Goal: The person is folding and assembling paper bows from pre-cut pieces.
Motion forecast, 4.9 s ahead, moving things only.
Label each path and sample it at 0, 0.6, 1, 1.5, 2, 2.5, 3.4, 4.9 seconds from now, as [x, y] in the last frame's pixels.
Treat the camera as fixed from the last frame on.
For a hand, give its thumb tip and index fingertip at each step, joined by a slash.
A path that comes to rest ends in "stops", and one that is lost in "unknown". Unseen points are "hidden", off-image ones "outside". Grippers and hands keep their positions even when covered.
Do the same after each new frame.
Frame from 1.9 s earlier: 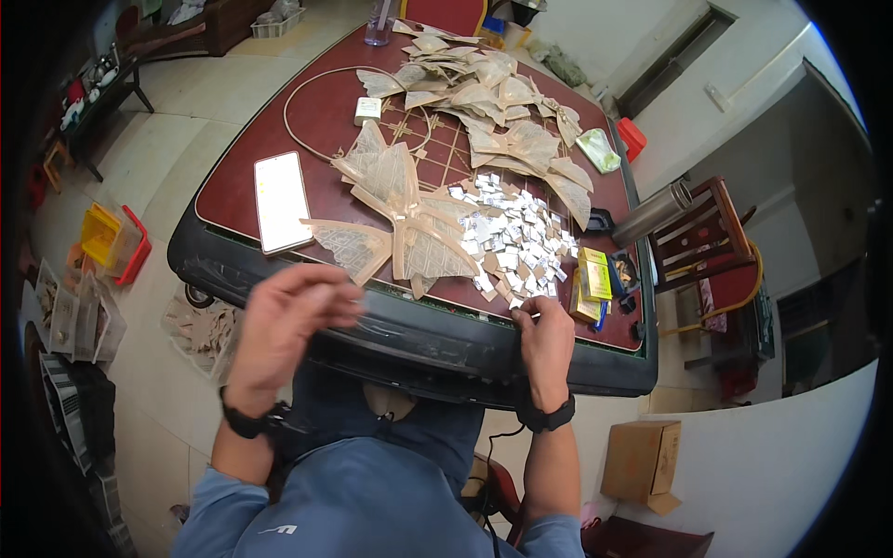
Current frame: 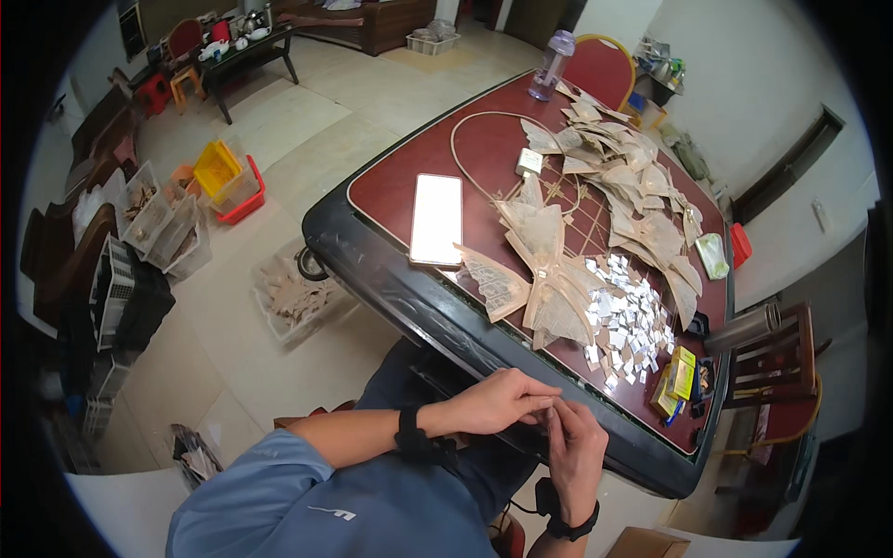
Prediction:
beige mesh butterfly bow: [543, 271] [543, 271] [543, 271] [543, 271] [543, 271] [543, 271] [543, 271] [555, 300]
small adhesive square: [550, 405] [554, 400] [551, 408] [550, 408] [555, 409] [549, 408] [568, 409] hidden
left hand: [552, 401]/[562, 391] [549, 394]/[557, 387] [546, 411]/[562, 399] [546, 409]/[557, 403] [549, 407]/[557, 404] [546, 407]/[553, 409] [566, 404]/[569, 406] [528, 318]/[527, 301]

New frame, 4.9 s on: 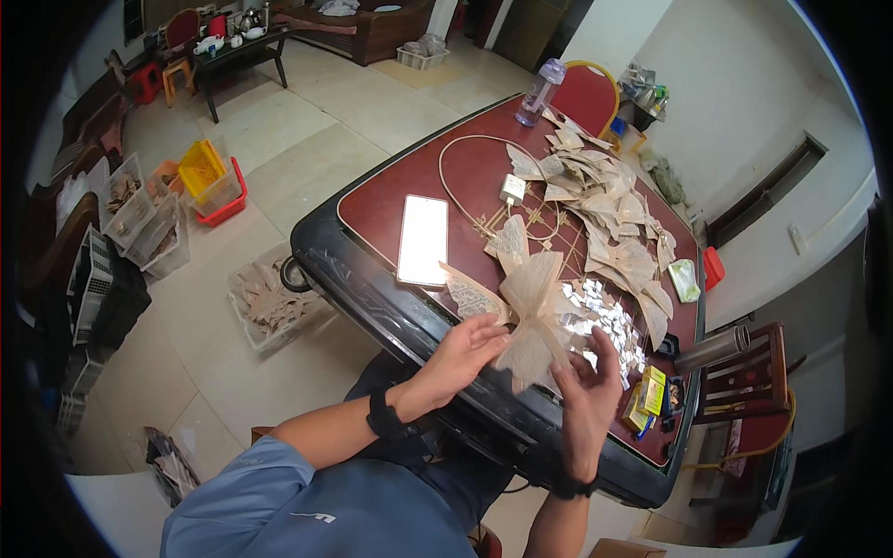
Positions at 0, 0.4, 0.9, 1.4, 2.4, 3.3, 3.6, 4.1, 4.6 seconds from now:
beige mesh butterfly bow: [530, 319] [532, 366] [515, 340] [516, 359] [524, 378] [209, 238] hidden hidden hidden
small adhesive square: hidden hidden hidden hidden hidden hidden [583, 400] [578, 397] [543, 410]
left hand: [505, 337]/[503, 321] [532, 374]/[544, 353] [512, 344]/[510, 323] [510, 353]/[527, 342] [519, 379]/[535, 373] [210, 231]/[210, 218] [223, 235]/[233, 217] [530, 393]/[540, 387] [540, 404]/[546, 396]
right hand: [556, 369]/[592, 332] [566, 418]/[601, 394] [546, 392]/[565, 365] [557, 407]/[574, 371] [530, 404]/[556, 371] [600, 420]/[610, 411] [584, 406]/[593, 402] [580, 408]/[589, 402] [550, 416]/[550, 410]

